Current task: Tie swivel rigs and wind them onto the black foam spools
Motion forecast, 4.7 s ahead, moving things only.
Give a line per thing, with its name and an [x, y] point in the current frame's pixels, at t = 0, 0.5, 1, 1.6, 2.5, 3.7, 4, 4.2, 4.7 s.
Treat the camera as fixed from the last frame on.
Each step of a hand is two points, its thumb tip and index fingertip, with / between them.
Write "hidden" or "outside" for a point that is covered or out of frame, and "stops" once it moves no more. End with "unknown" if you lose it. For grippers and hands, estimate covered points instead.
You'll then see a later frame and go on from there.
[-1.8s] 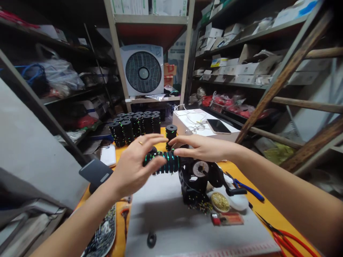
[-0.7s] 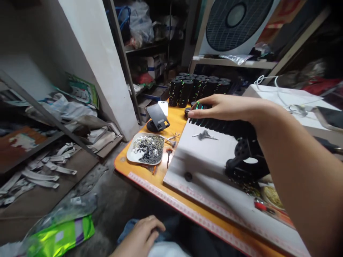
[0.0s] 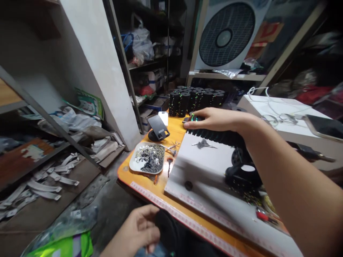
black foam spool with green beads: [167, 230] [159, 139] [172, 125] [185, 122] hidden [184, 123] [185, 123] [185, 123] [186, 121]
row of black foam spools: [214, 131] [210, 131] [209, 129] [208, 130] [208, 131] [204, 129] [205, 129] [205, 130] [208, 129]
small black round nut: [189, 186] [189, 186] [189, 186] [189, 186] [189, 186] [184, 134] [183, 121] [183, 120] hidden
left hand: [163, 234]/[165, 221] [156, 140]/[159, 141] [168, 128]/[171, 129] [184, 120]/[186, 117] [187, 123]/[183, 119] [185, 119]/[185, 119] [185, 122]/[184, 121] [185, 122]/[184, 119] [175, 119]/[178, 111]
right hand: [185, 127]/[187, 123] [183, 126]/[187, 126] [183, 126]/[188, 126] [182, 125]/[186, 124] [182, 119]/[184, 122] stops

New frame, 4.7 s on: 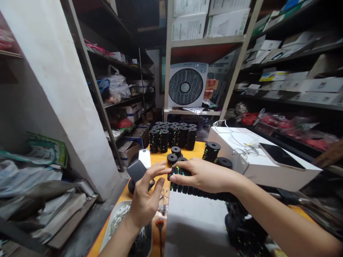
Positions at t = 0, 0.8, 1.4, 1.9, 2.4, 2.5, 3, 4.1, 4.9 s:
left hand: [160, 178]/[162, 167] [171, 162]/[173, 158] [170, 163]/[173, 158] [169, 167]/[172, 160] [167, 169]/[169, 162] [168, 169]/[169, 162] [168, 167]/[170, 159] [168, 172]/[172, 163] [169, 174]/[174, 166]
right hand: [171, 180]/[177, 179] [194, 168]/[214, 183] [204, 166]/[216, 185] [205, 171]/[215, 186] [244, 201]/[221, 174] [239, 194]/[221, 181] [242, 199]/[222, 180] [199, 171]/[214, 188] [201, 169]/[208, 183]

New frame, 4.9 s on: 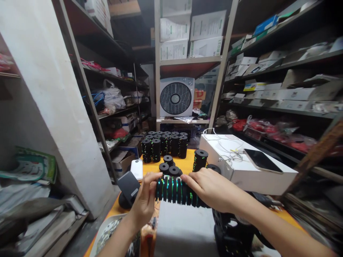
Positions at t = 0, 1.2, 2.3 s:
left hand: [155, 183]/[160, 175] [175, 206]/[173, 202] [192, 212]/[190, 221]
right hand: [183, 177]/[192, 191] [214, 252]/[218, 215] [193, 214]/[196, 238]

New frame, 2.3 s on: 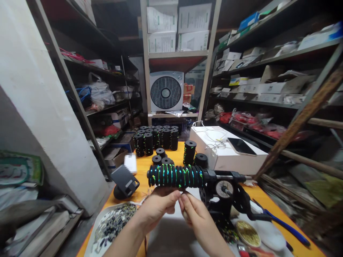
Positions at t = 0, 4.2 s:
left hand: [180, 192]/[180, 200] [152, 196]/[145, 176]

